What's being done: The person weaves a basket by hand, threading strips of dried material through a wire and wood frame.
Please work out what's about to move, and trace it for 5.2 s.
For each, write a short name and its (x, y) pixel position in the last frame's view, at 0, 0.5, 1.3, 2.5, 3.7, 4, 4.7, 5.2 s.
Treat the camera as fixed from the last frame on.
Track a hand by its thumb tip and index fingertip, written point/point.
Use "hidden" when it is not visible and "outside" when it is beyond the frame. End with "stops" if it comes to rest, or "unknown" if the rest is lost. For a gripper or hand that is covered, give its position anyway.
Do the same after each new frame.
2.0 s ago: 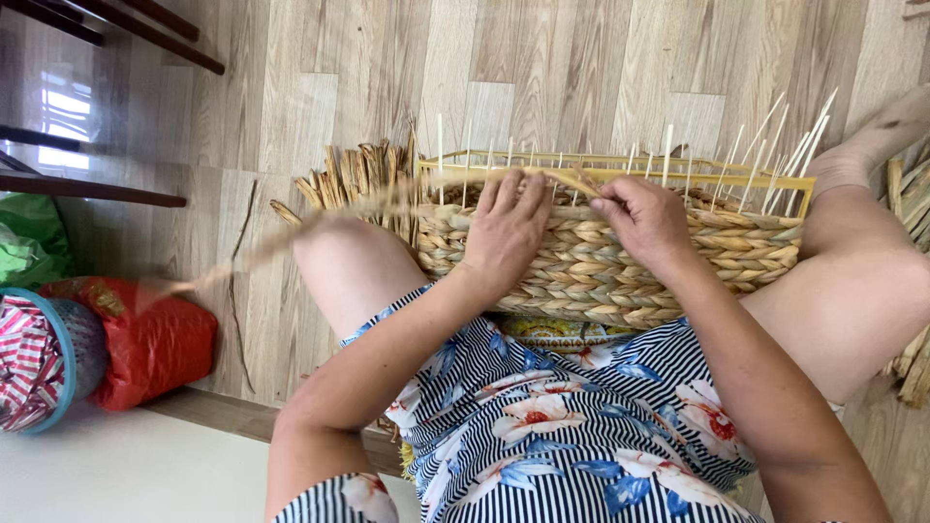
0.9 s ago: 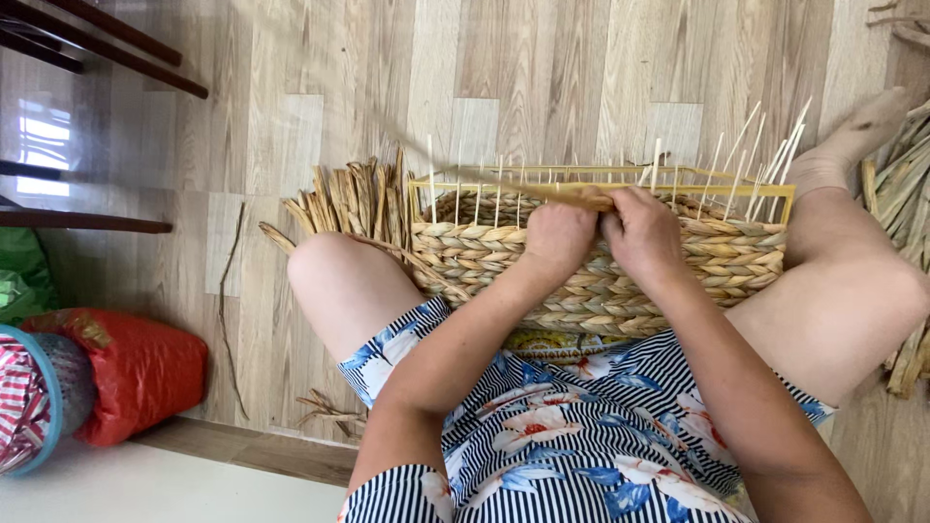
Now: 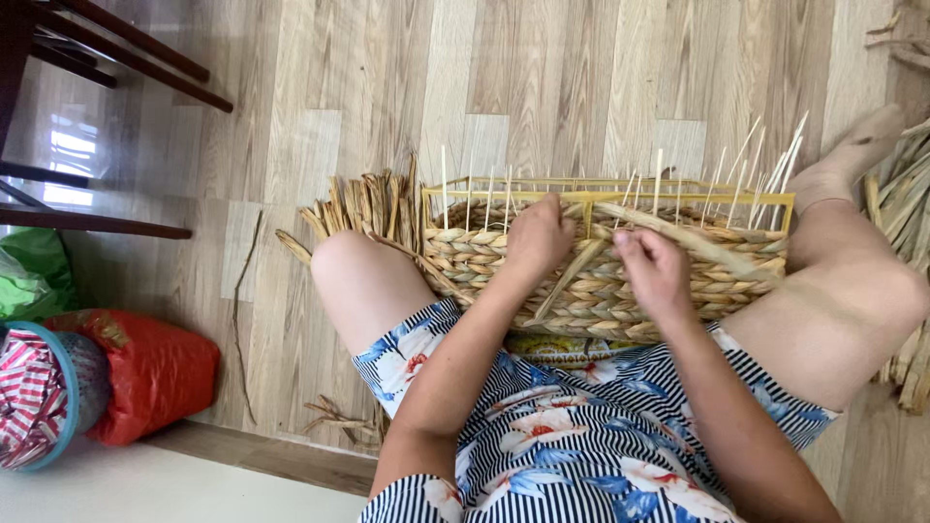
long dried strip with reddish tip: (712, 250) (763, 202) (733, 206) (441, 219) (561, 235) (531, 209) (482, 216) (456, 206)
pale dried strip: (433, 272) (446, 285) (560, 226) (535, 234) (409, 281) (488, 269) (444, 283) (426, 277)
left hand: (565, 219)/(558, 219) (565, 266)/(561, 256) (537, 222)/(537, 212) (452, 257)/(452, 253) (535, 230)/(525, 228) (493, 219)/(485, 209) (575, 256)/(571, 256) (518, 245)/(530, 230)
right hand: (618, 235)/(614, 246) (568, 226)/(593, 233) (487, 334)/(480, 320) (600, 227)/(599, 219) (594, 226)/(592, 224) (569, 241)/(574, 236) (565, 231)/(566, 223) (573, 212)/(570, 210)

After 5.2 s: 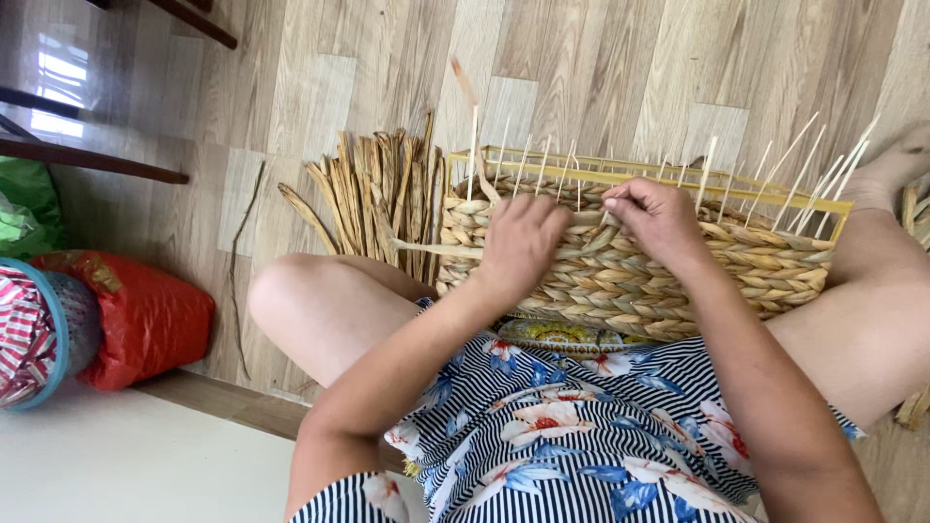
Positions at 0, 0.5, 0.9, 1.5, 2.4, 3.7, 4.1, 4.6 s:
long dried strip with reddish tip: (487, 182) (487, 186) (484, 187) (485, 114) (483, 247) (531, 184) (494, 216) (494, 224)
pale dried strip: (450, 251) (444, 304) (461, 219) (499, 142) (544, 160) (507, 184) (498, 267) (532, 277)
left hand: (548, 229)/(563, 214) (588, 286)/(572, 247) (563, 238)/(566, 223) (539, 210)/(545, 173) (592, 245)/(593, 249) (539, 226)/(548, 210) (542, 332)/(540, 305) (572, 205)/(573, 209)
right hand: (608, 201)/(605, 198) (608, 203)/(605, 199) (604, 209)/(601, 205) (590, 222)/(596, 224) (602, 222)/(604, 214) (572, 219)/(578, 224) (572, 212)/(582, 215) (584, 223)/(586, 217)

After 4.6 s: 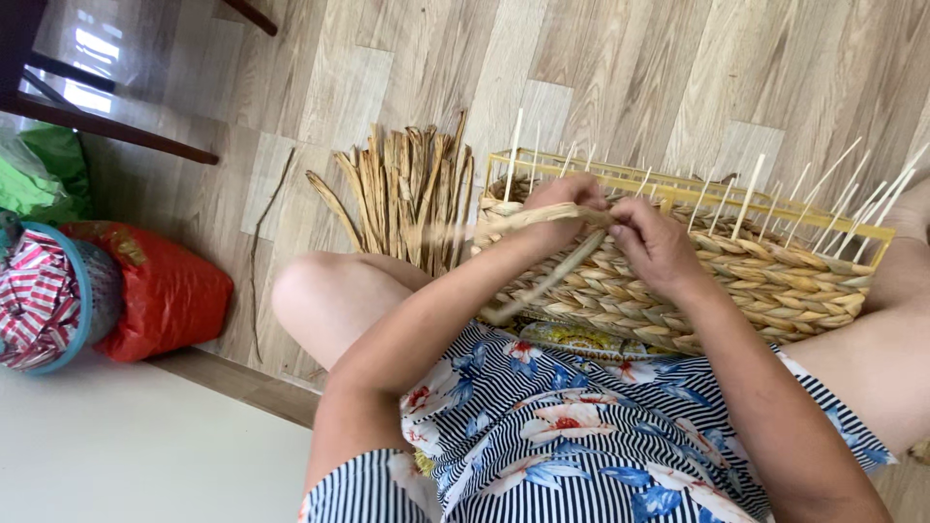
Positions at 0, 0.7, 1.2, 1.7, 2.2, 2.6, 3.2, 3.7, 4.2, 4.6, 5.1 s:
long dried strip with reddish tip: (516, 221) (476, 257) (454, 168) (545, 136) (467, 192) (447, 194) (496, 127) (481, 189) (425, 204) (503, 144) (529, 228)
pale dried strip: (552, 276) (587, 222) (530, 234) (473, 247) (407, 261) (419, 258) (436, 253) (440, 219) (443, 187) (437, 194) (431, 203)
left hand: (598, 206)/(598, 211) (575, 261)/(563, 229) (552, 208)/(559, 195) (588, 227)/(583, 232) (548, 235)/(548, 213) (538, 203)/(530, 199) (570, 221)/(567, 219) (543, 240)/(534, 205) (520, 202)/(508, 190) (547, 189)/(547, 191) (532, 209)/(525, 195)
right hand: (609, 225)/(611, 219) (604, 208)/(600, 201) (572, 214)/(585, 209) (596, 212)/(595, 208) (593, 203)/(586, 200) (581, 193)/(593, 198) (578, 209)/(580, 205) (575, 200)/(569, 197) (537, 217)/(561, 213) (555, 206)/(563, 204) (551, 214)/(544, 206)

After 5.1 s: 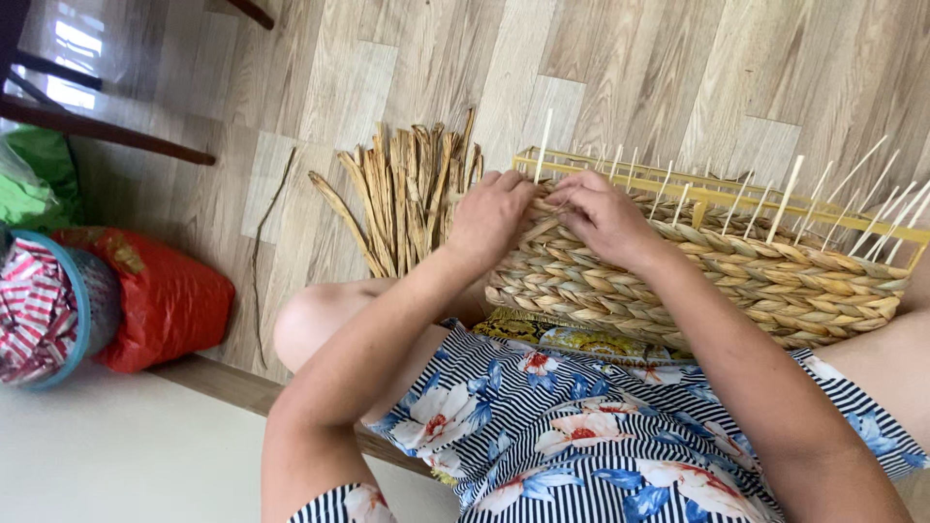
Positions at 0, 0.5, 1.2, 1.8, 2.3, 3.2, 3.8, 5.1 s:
woven basket with yellow wire frame: (700, 269) (700, 266) (704, 265) (704, 264) (702, 262) (692, 264) (695, 257) (697, 249)
long dried strip with reddish tip: (535, 230) (536, 203) (469, 165) (420, 202) (478, 159) (605, 107) (466, 167) (502, 121)
pale dried strip: (434, 205) (427, 214) (421, 253) (524, 198) (513, 205) (495, 217) (481, 217) (540, 194)
left hand: (538, 211)/(531, 196) (508, 190)/(503, 184) (538, 188)/(536, 202) (501, 200)/(490, 190) (508, 206)/(499, 207) (488, 189)/(488, 187) (430, 171)/(430, 176) (499, 203)/(488, 176)
right hand: (558, 216)/(550, 207) (561, 199)/(555, 199) (549, 207)/(553, 211) (552, 200)/(536, 194) (516, 191)/(524, 201) (536, 208)/(519, 191) (535, 217)/(518, 197) (543, 137)/(544, 153)

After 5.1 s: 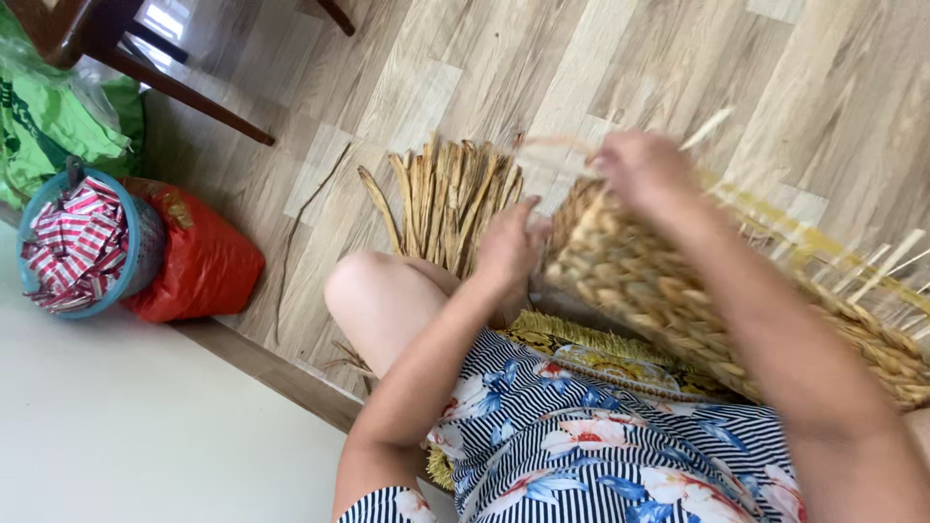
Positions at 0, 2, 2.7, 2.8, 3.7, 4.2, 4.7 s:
woven basket with yellow wire frame: (727, 298) (713, 274) (713, 274) (713, 274) (713, 274) (665, 254) (639, 248)
long dried strip with reddish tip: (559, 145) (814, 359) (814, 359) (814, 359) (814, 359) (814, 359) (674, 282)
long tan dried strip: hidden (444, 265) (670, 413) (660, 407) (666, 353) (643, 298) (800, 312)
left hand: (546, 220)/(539, 194) (448, 309)/(444, 304) (600, 428)/(635, 418) (585, 417)/(618, 404) (865, 418)/(878, 405) (929, 316)/(929, 303) (883, 346)/(900, 342)
right hand: (602, 165)/(600, 180) (718, 381)/(731, 342) (637, 427)/(630, 376) (679, 411)/(683, 402) (863, 413)/(872, 397) (893, 348)/(903, 353) (929, 359)/outside

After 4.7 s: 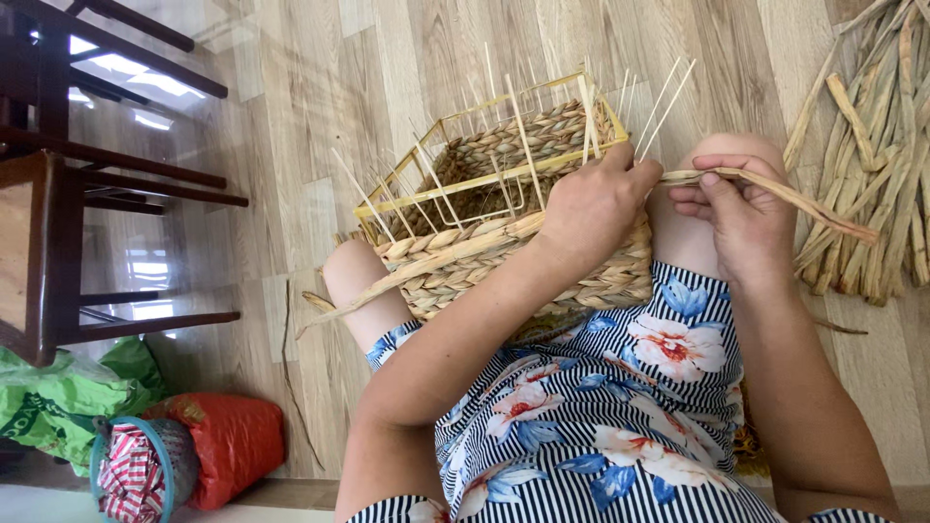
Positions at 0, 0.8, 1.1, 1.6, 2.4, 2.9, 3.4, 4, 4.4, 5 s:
woven basket with yellow wire frame: (509, 215) (514, 211) (511, 211) (519, 209) (531, 214) (533, 214) (540, 209) stops
long dried strip with reddish tip: (487, 240) (505, 352) (538, 309) (478, 393) (552, 325) (473, 221) (527, 115) (460, 194) (451, 219) (460, 220)
long tan dried strip: (581, 203) (474, 265) (436, 299) (489, 243) (450, 273) (393, 319) (413, 307) (433, 318) (414, 330) (429, 318)
left hand: (635, 193)/(642, 183) (611, 214)/(622, 187) (588, 203)/(585, 200) (600, 234)/(610, 213) (570, 222)/(572, 209) (558, 190)/(552, 183) (575, 211)/(572, 192) (595, 230)/(588, 211) (584, 238)/(562, 217) (552, 244)/(551, 226)
right hand: (705, 172)/(703, 163) (678, 195)/(664, 172) (613, 207)/(607, 185) (627, 190)/(620, 167) (626, 208)/(613, 202) (621, 182)/(613, 171) (605, 185)/(608, 178) (605, 195)/(603, 190) (605, 184)/(596, 175) (599, 199)/(596, 179)

